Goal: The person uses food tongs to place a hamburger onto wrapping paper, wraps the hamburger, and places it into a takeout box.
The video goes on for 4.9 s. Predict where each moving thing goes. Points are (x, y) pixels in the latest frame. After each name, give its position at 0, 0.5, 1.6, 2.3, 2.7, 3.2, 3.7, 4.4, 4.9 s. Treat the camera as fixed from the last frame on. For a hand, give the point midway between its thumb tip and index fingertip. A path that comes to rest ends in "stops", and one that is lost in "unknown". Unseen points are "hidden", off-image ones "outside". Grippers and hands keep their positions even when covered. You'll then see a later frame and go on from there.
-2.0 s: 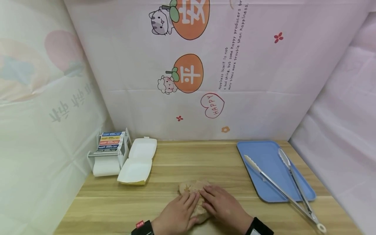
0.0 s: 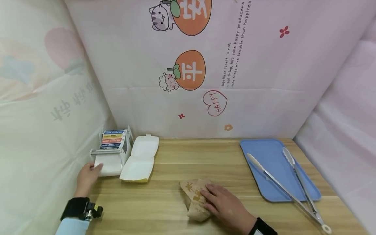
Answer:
black label sticker: (109, 148) (109, 148) (107, 150) (110, 149) (134, 152) (168, 157) (194, 173) (201, 185) (199, 185)
left hand: (102, 164) (103, 169) (96, 152) (104, 147) (119, 139) (170, 151) (202, 166) (210, 177) (207, 181)

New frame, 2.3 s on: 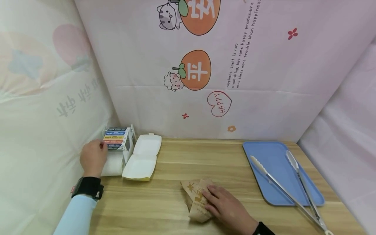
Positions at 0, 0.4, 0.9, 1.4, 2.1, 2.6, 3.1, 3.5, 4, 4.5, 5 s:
black label sticker: (113, 147) (138, 151) (171, 156) (197, 174) (203, 186) (202, 185) stops
left hand: (108, 145) (123, 137) (173, 151) (205, 167) (212, 178) (210, 182) (210, 183) (201, 188) (199, 195) (200, 201) (200, 204)

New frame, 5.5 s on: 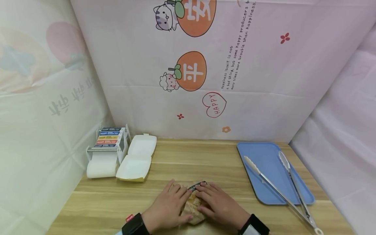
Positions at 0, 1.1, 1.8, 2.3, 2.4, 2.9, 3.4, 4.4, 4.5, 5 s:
hamburger wrapped in brown paper: (196, 204) (204, 203) (218, 201) (222, 200) (223, 200) (227, 201) (228, 202) (232, 204) stops
black label sticker: (197, 186) (208, 188) (222, 187) (227, 186) (227, 186) (231, 187) (233, 187) stops
white and yellow clamshell takeout box: (137, 158) (137, 158) (139, 160) (159, 169) (164, 172) (182, 185) (189, 190) (192, 191) stops
left hand: (196, 203) (175, 187) (147, 184) (168, 196) (173, 201) (193, 222) (203, 229) (223, 197) (225, 194) (229, 195)
right hand: (200, 200) (213, 201) (225, 199) (230, 198) (230, 198) (234, 198) (236, 199) (242, 197) (245, 195) (247, 195)

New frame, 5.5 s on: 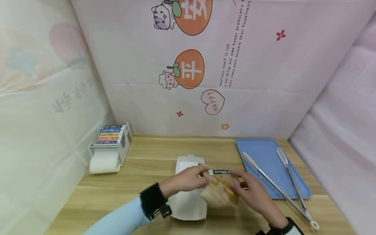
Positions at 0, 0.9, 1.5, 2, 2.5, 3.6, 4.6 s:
hamburger wrapped in brown paper: (220, 189) (189, 202) (189, 200) (189, 199) (189, 199) (188, 205) (187, 205)
black label sticker: (220, 172) (191, 184) (193, 183) (195, 184) (195, 184) (191, 191) (191, 191)
left hand: (214, 175) (184, 194) (183, 197) (185, 200) (186, 202) (187, 207) (181, 205)
right hand: (232, 180) (203, 192) (205, 197) (203, 197) (201, 200) (199, 204) (201, 205)

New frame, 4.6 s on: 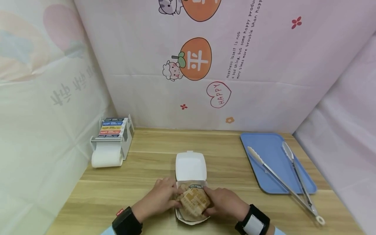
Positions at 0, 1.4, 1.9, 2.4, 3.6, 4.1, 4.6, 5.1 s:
hamburger wrapped in brown paper: (193, 202) (194, 203) (193, 202) (194, 209) (194, 209) (194, 209) (192, 218) (192, 210)
white and yellow clamshell takeout box: (192, 185) (192, 185) (193, 184) (193, 184) (195, 194) (195, 196) (194, 196) (193, 192)
left hand: (187, 201) (185, 198) (181, 190) (180, 160) (184, 182) (187, 201) (186, 205) (186, 194)
right hand: (207, 201) (210, 201) (215, 194) (210, 160) (212, 181) (210, 191) (209, 198) (207, 192)

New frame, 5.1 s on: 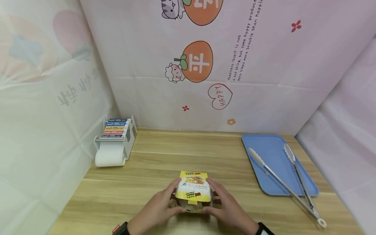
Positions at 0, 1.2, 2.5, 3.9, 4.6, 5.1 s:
white and yellow clamshell takeout box: (193, 191) (196, 182) stops
left hand: (187, 193) (189, 175) (191, 173) stops
right hand: (207, 192) (210, 175) (203, 170) (206, 172) stops

